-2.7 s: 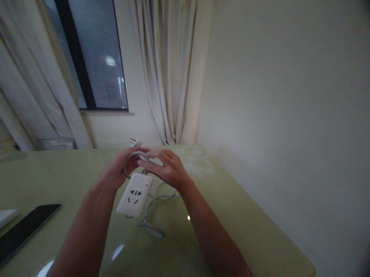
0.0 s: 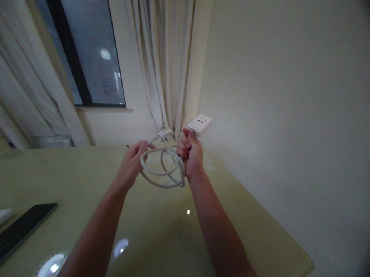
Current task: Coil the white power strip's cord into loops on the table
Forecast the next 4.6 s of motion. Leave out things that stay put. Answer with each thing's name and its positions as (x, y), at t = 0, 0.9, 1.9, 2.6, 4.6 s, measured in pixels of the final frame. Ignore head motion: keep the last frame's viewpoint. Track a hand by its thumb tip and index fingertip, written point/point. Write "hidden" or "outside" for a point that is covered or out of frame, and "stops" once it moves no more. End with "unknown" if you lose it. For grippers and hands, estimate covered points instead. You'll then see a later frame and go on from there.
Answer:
white power strip with cord and plug: (171, 156) (170, 159) (162, 166) (176, 160) (171, 161)
right hand: (189, 127)/(184, 131) (177, 141)/(171, 146) (164, 152)/(164, 150) (199, 137)/(197, 141) (168, 148)/(166, 154)

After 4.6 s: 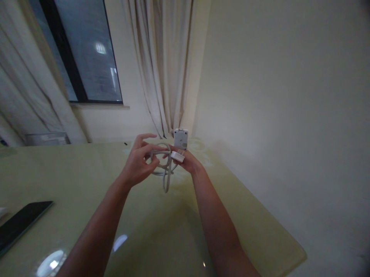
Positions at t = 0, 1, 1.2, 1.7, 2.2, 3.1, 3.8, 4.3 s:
white power strip with cord and plug: (169, 157) (157, 156) (154, 156) (156, 152) (154, 156) (150, 158) (143, 162) (142, 163)
left hand: (156, 156)/(163, 149) (145, 143)/(143, 147) (134, 135)/(137, 141) (129, 137)/(130, 142) (150, 142)/(149, 151) (150, 150)/(146, 155) (140, 145)/(145, 148) (141, 144)/(141, 151)

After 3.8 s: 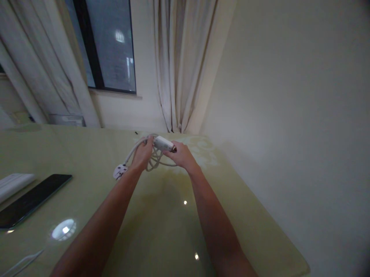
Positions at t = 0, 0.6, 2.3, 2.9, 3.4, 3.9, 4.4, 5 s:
white power strip with cord and plug: (154, 152) (153, 153) (117, 159) (117, 159) (117, 159) (118, 158) (148, 143) (165, 155)
left hand: (152, 136)/(155, 139) (153, 135)/(153, 141) (132, 162)/(125, 158) (140, 173)/(144, 175) (122, 150)/(109, 140) (121, 159)/(111, 158) (147, 146)/(142, 136) (161, 147)/(162, 141)
right hand: (163, 152)/(166, 151) (156, 146)/(164, 144) (177, 172)/(177, 169) (177, 172)/(176, 172) (178, 173)/(177, 173) (177, 173)/(176, 173) (185, 161)/(179, 161) (166, 145)/(160, 153)

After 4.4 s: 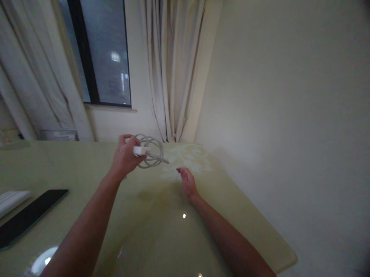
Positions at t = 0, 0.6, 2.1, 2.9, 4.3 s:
white power strip with cord and plug: (145, 152) (160, 161) (160, 158) (157, 158) (151, 158)
left hand: (143, 155)/(139, 146) (157, 156)/(158, 150) (160, 154)/(158, 153) (151, 148)/(150, 149) (132, 146)/(132, 147)
right hand: (180, 168)/(175, 169) (161, 154)/(155, 161) (169, 146)/(169, 144) (186, 141)/(185, 137) (190, 149)/(186, 152)

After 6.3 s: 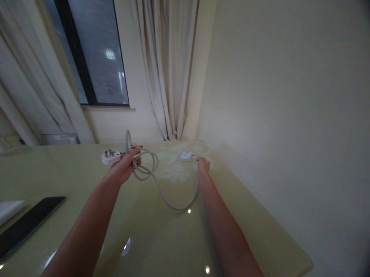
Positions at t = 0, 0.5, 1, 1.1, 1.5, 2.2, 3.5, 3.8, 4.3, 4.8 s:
white power strip with cord and plug: (150, 169) (149, 160) (154, 164) (155, 165) (158, 168) (143, 157) (127, 162) (140, 160) (141, 159) (139, 162)
left hand: (142, 147)/(142, 147) (137, 138)/(142, 139) (160, 157)/(157, 148) (162, 162)/(159, 151) (156, 146)/(155, 146) (119, 132)/(115, 132) unknown
right hand: (198, 150)/(199, 149) (150, 172)/(152, 163) (156, 154)/(149, 149) (153, 158)/(144, 156) (171, 146)/(166, 144) (184, 141)/(188, 136) (148, 170)/(146, 177) (159, 152)/(161, 158) (153, 154)/(152, 158) (161, 167)/(155, 163)

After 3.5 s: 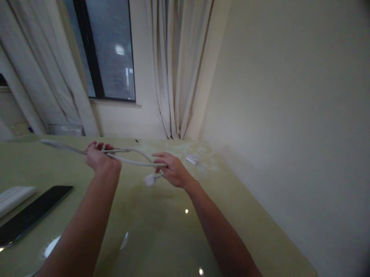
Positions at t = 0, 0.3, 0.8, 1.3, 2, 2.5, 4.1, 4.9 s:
white power strip with cord and plug: (136, 158) (149, 156) (150, 156) (147, 159) (158, 159) (157, 159) (179, 164) (181, 166)
right hand: (155, 167)/(153, 174) (170, 150)/(171, 156) (164, 152)/(162, 155) (169, 165)/(163, 160) (160, 161)/(167, 149) (157, 161)/(163, 145) (177, 141)/(175, 144) (179, 142)/(178, 141)

